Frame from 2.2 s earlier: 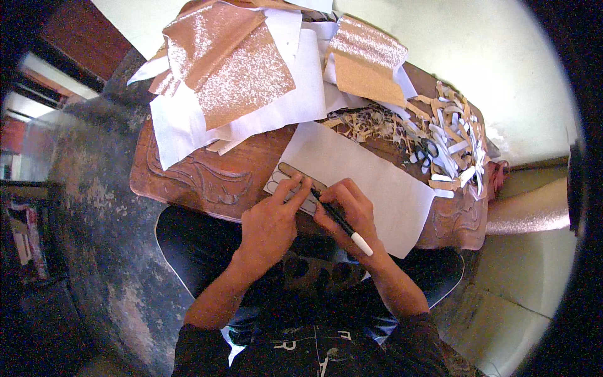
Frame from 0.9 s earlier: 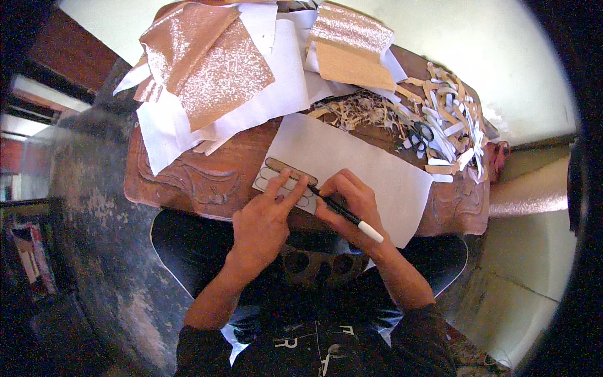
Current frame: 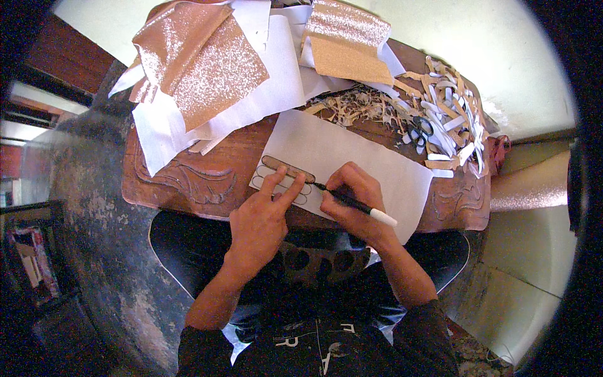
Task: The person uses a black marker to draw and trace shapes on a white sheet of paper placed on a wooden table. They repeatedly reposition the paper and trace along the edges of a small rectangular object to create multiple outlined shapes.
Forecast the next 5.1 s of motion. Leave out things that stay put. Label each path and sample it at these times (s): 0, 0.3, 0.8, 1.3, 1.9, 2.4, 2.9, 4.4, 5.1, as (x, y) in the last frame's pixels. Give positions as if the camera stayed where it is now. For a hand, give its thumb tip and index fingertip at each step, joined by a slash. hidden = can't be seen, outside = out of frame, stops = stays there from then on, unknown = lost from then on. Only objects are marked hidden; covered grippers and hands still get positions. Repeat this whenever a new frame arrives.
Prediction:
black marker with white cap: (355, 204) (357, 202) (340, 154) (320, 141) (317, 141) (315, 142) (319, 147) (363, 186) (360, 154)
left hand: (274, 211)/(301, 177) (273, 212)/(301, 176) (279, 212)/(301, 179) (284, 212)/(304, 180) (284, 208)/(306, 177) (283, 211)/(306, 176) (282, 213)/(305, 176) (284, 208)/(302, 177) (292, 214)/(304, 179)
right hand: (326, 197)/(335, 190) (328, 193)/(336, 187) (308, 159)/(311, 149) (290, 154)/(294, 147) (286, 156)/(292, 149) (281, 161)/(290, 149) (289, 161)/(294, 152) (329, 191)/(337, 178) (324, 159)/(328, 148)

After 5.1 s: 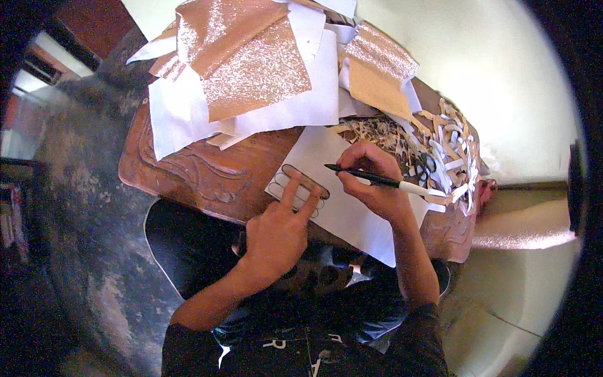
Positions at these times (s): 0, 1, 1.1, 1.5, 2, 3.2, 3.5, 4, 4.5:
black marker with white cap: (376, 179) (329, 168) (327, 167) (319, 170) (317, 165) (320, 152) (322, 150) (329, 151) (336, 154)
left hand: (296, 225)/(314, 193) (311, 231)/(320, 194) (311, 231)/(320, 194) (317, 228)/(323, 192) stops
right hand: (340, 177)/(348, 168) (305, 181)/(304, 170) (304, 180)/(303, 170) (301, 183)/(301, 171) (298, 180)/(298, 169) (297, 173)/(298, 163) (297, 171)/(299, 160) (302, 169)/(303, 160) (310, 169)/(311, 160)

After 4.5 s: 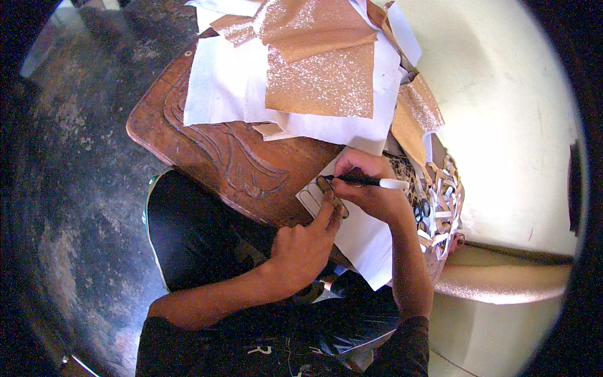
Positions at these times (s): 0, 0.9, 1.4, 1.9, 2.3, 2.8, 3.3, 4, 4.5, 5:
black marker with white cap: (366, 181) (378, 232) (361, 228) (363, 227) (347, 219) (344, 223) (346, 223) (375, 223) (362, 230) (389, 225)
wooden craft stick: (332, 197) (328, 193) (330, 197) (336, 197) (323, 191) (319, 194) stops
left hand: (318, 239)/(334, 208) (314, 233)/(328, 205) (304, 236)/(315, 212) (299, 244)/(310, 219) (303, 241)/(317, 217) (302, 241)/(317, 217) (302, 241)/(317, 216) (305, 239)/(316, 215) (308, 230)/(323, 205) (302, 232)/(320, 201)
right hand: (336, 186)/(342, 179) (353, 215)/(363, 207) (344, 212)/(354, 203) (345, 213)/(353, 201) (331, 206)/(337, 193) (326, 208)/(331, 195) (326, 210)/(332, 196) (348, 206)/(355, 197) (341, 212)/(346, 204) (375, 200)/(368, 183)

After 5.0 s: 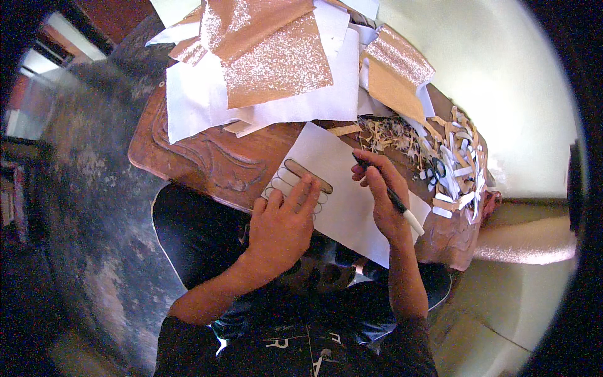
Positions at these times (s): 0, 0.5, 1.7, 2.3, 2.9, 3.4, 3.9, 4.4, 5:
black marker with white cap: (389, 193) (341, 182) (354, 190) (354, 202) (351, 202) stops
right hand: (366, 169)/(358, 153) (311, 168)/(311, 155) (325, 181)/(326, 166) (332, 188)/(332, 178) (332, 188)/(330, 178) stops

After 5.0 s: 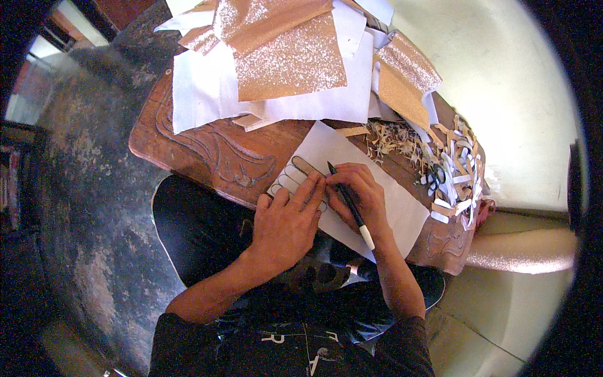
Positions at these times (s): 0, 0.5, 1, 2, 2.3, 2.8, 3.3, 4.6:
black marker with white cap: (351, 205) (390, 206) (351, 213) (364, 216) (368, 225) (349, 228) (347, 225) (361, 221)
left hand: (315, 216)/(319, 184) (312, 216)/(320, 182) (310, 214)/(322, 183) (311, 214)/(322, 182) (311, 214)/(322, 182) (308, 208)/(316, 179) stops
right hand: (333, 192)/(330, 179) (366, 180)/(361, 173) (330, 197)/(337, 183) (343, 190)/(346, 182) (346, 203)/(353, 190) (329, 209)/(335, 197) (325, 208)/(332, 194) (334, 208)/(339, 197)

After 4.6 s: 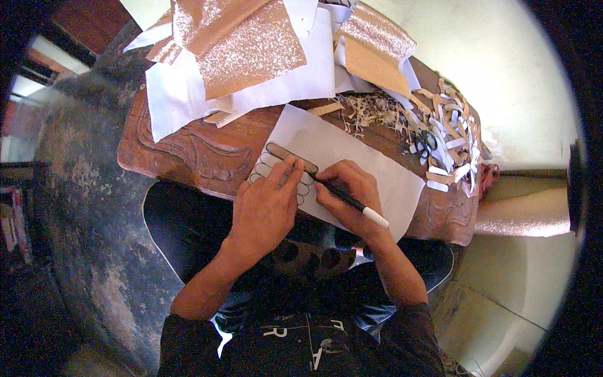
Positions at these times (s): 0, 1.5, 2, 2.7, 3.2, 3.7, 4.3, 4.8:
black marker with white cap: (350, 200) (356, 195) (370, 184) (328, 140) (323, 141) (338, 155) (360, 178) (359, 186)
left hand: (290, 195)/(298, 164) (289, 201)/(307, 169) (289, 200)/(307, 170) (293, 201)/(309, 172) (293, 202)/(307, 176) (292, 201)/(305, 173) (291, 199)/(308, 169) (290, 200)/(309, 166)
right hand: (319, 190)/(323, 178) (326, 186)/(331, 179) (334, 173)/(339, 166) (294, 150)/(295, 140) (291, 151)/(294, 143) (303, 163)/(308, 152) (327, 178)/(334, 169) (325, 184)/(336, 174)

